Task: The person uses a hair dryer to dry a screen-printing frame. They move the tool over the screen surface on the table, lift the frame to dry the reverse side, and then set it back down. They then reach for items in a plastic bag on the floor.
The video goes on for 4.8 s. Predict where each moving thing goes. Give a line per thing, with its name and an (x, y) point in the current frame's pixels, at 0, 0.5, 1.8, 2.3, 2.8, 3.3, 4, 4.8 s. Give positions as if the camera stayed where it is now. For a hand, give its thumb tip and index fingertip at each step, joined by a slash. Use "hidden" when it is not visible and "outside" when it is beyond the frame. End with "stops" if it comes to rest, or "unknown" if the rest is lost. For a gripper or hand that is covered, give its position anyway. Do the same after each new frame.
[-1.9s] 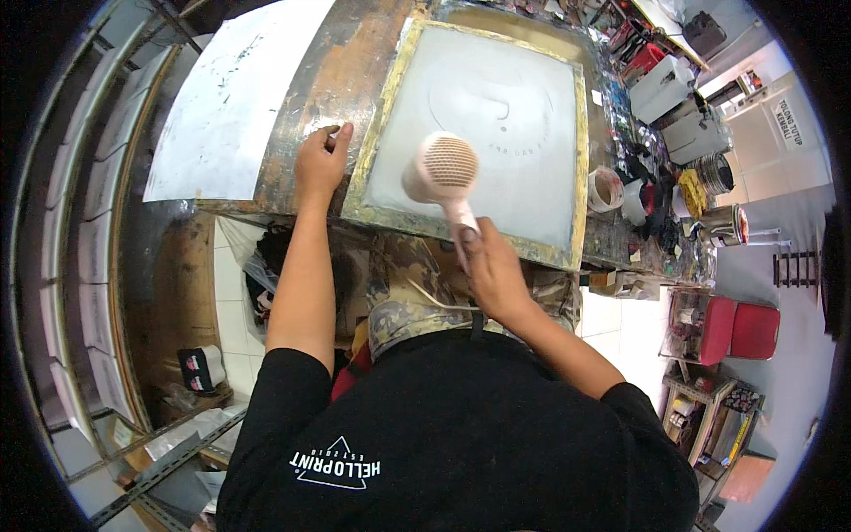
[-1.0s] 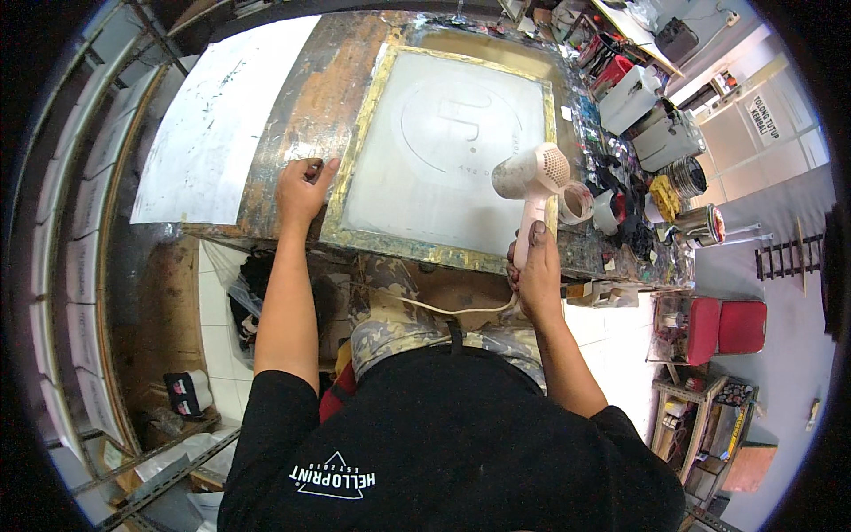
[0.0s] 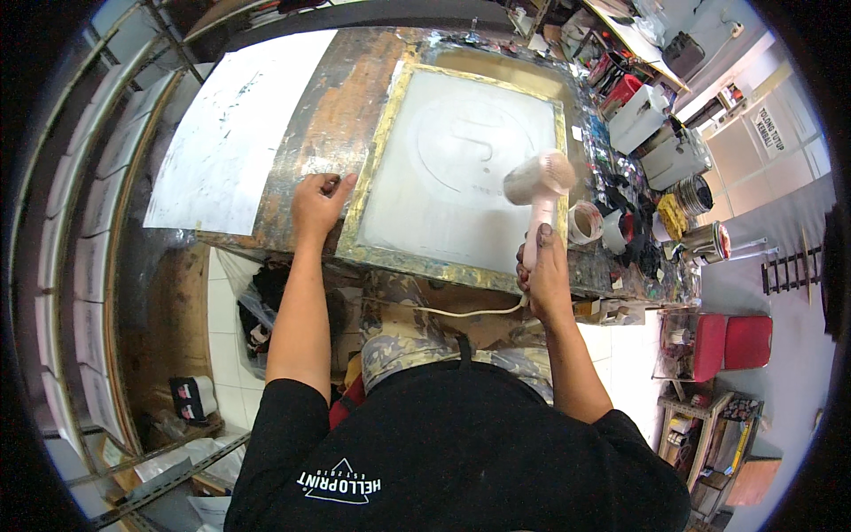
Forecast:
pink hair dryer: (543, 186) (436, 184) (516, 121) (453, 84) (533, 85) (470, 80) (542, 109) (488, 128)
right hand: (547, 226)/(531, 240) (462, 226)/(464, 244) (519, 144)/(504, 157) (454, 101)/(444, 116) (521, 94)/(510, 109) (477, 91)/(463, 108) (534, 116)/(517, 128) (499, 161)/(492, 176)

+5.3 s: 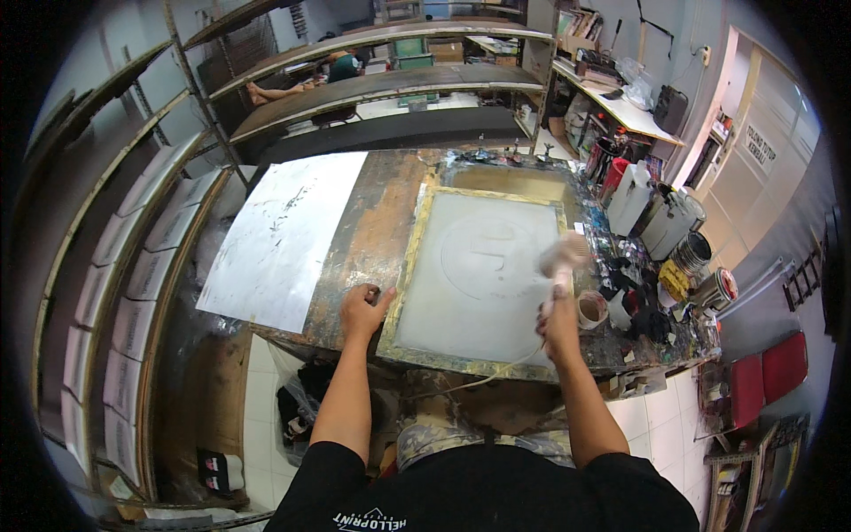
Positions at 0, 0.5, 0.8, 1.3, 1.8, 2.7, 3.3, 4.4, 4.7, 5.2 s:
pink hair dryer: (565, 259) (588, 269) (478, 302) (579, 311) (578, 343) (443, 312) (453, 304) (554, 282) (546, 280) (543, 279)
right hand: (557, 287)/(546, 298) (574, 295)/(562, 306) (503, 338)/(499, 351) (585, 346)/(576, 358) (593, 381)/(582, 394) (466, 350)/(468, 364) (473, 341)/(476, 358) (561, 319)/(553, 332) (556, 317)/(546, 327) (553, 318)/(544, 328)

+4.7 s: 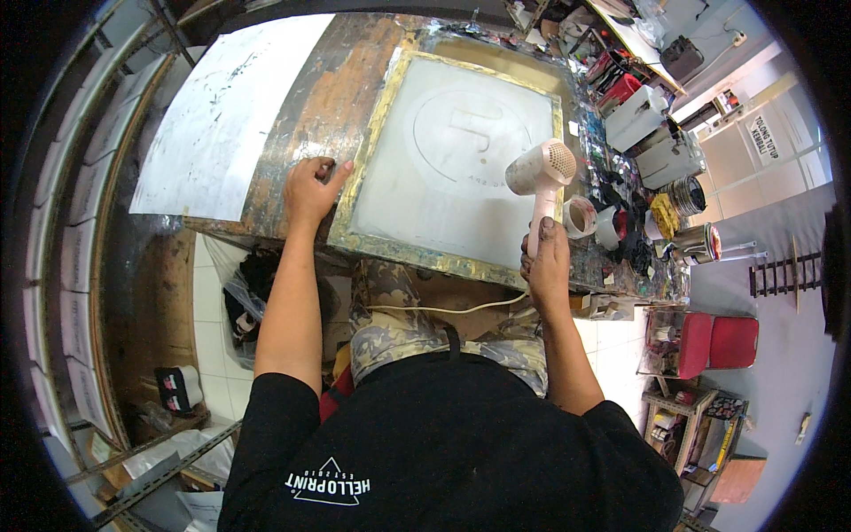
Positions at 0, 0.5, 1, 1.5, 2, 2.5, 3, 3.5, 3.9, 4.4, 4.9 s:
pink hair dryer: (543, 174) (538, 173) (503, 163) (582, 148) (492, 132) (520, 125) (529, 113) (532, 107) (495, 89) (455, 83) (436, 102)
right hand: (549, 219)/(533, 228) (545, 219)/(531, 229) (516, 209)/(504, 222) (578, 178)/(564, 190) (507, 171)/(494, 187) (522, 153)/(510, 165) (529, 139)/(515, 155) (532, 126)/(517, 140) (498, 111)/(486, 128) (466, 106)/(460, 126) (451, 128)/(449, 148)

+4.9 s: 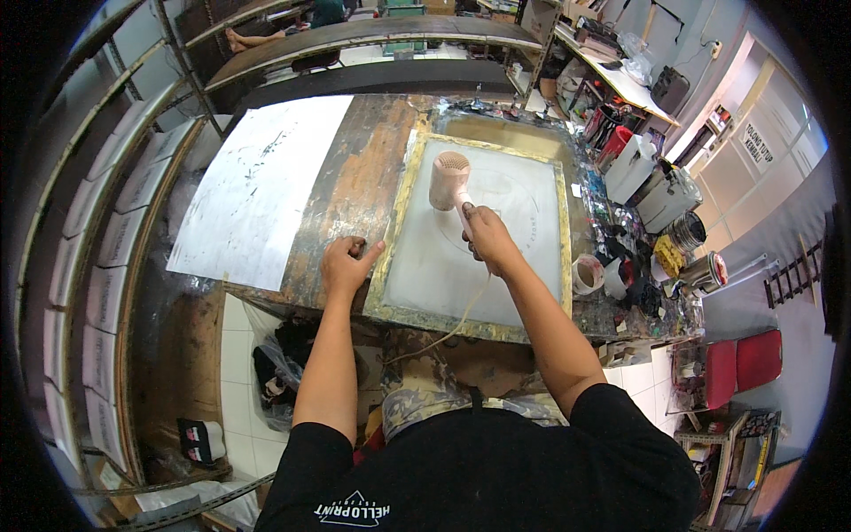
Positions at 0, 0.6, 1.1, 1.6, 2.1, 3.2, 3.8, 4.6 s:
pink hair dryer: (451, 184) (493, 133) (566, 158) (541, 166) (530, 213) (540, 223) (547, 240) (569, 291)
right hand: (466, 206)/(466, 225) (492, 148)/(489, 164) (563, 167)/(554, 181) (549, 182)/(541, 197) (550, 244)/(543, 262) (546, 259)/(539, 276) (554, 279)/(543, 294) (584, 332)/(576, 344)

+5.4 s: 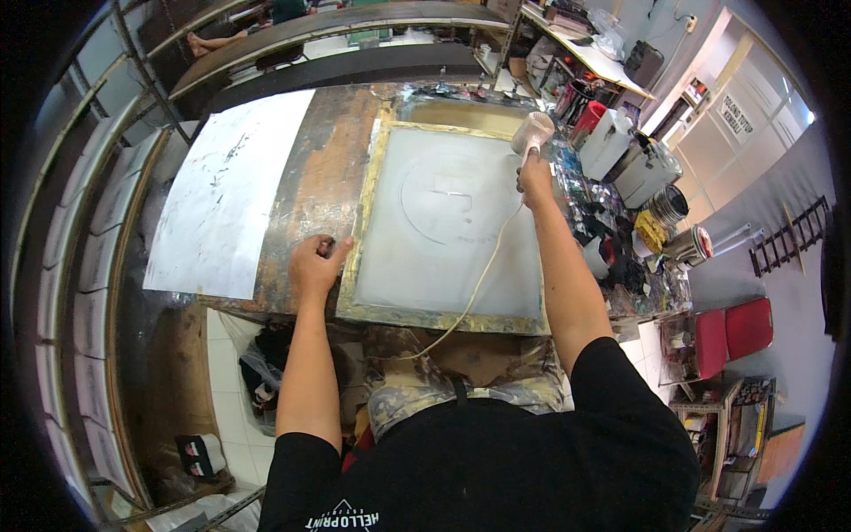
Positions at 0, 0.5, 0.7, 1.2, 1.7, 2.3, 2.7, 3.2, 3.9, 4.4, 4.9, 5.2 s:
pink hair dryer: (533, 136) (435, 111) (411, 111) (514, 141) (423, 140) (559, 184) (410, 179) (559, 242) (429, 233) (555, 268) (379, 256) (466, 280)
right hand: (532, 146)/(521, 164) (439, 124)/(430, 145) (420, 125)/(412, 145) (515, 155)/(503, 172) (429, 162)/(431, 177) (552, 207)/(541, 223) (428, 210)/(428, 227) (556, 286)/(546, 282) (456, 279)/(454, 292) (559, 317)/(552, 312) (414, 299)/(420, 308) (495, 327)/(494, 335)

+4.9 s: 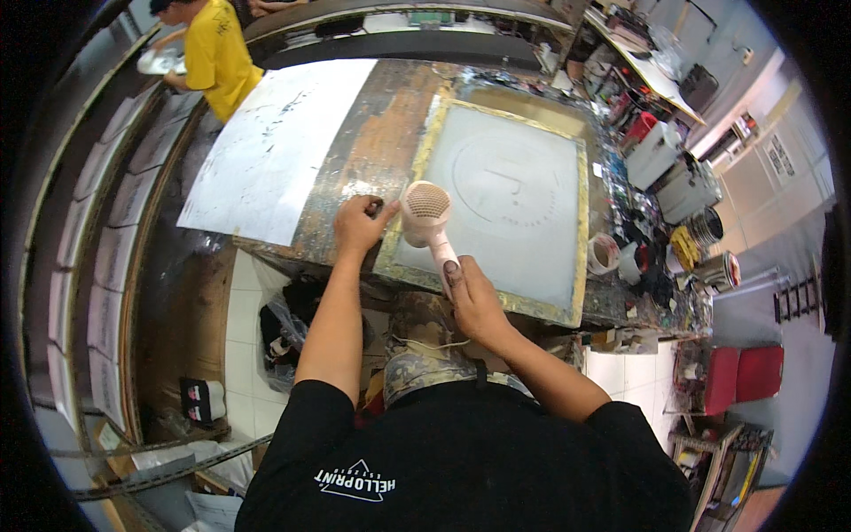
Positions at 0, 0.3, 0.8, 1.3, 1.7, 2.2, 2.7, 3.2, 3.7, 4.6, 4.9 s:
pink hair dryer: (427, 219) (508, 256) (591, 288) (595, 285) (590, 286) (590, 284) (710, 301) (575, 224) (339, 219) (439, 142) (432, 141)
screen-printing frame: (497, 199) (497, 199) (497, 199) (497, 199) (497, 199) (497, 199) (511, 182) (413, 37) (281, 102) (285, 122) (286, 122)
left hand: (398, 205)/(379, 205) (394, 205)/(375, 206) (378, 216)/(377, 205) (419, 297)/(402, 238) (411, 290)/(389, 238) (424, 293)/(406, 245) (407, 257)/(367, 220) (258, 118)/(220, 140) (231, 276)/(232, 287) (257, 314)/(254, 311) (258, 318)/(257, 318)
right hand: (456, 265)/(458, 277) (529, 306)/(525, 316) (597, 332)/(586, 346) (583, 329)/(581, 333) (576, 331)/(581, 326) (573, 325)/(574, 320) (658, 349)/(653, 309) (551, 301)/(548, 266) (365, 283)/(367, 249) (430, 174)/(425, 178) (424, 180)/(415, 188)

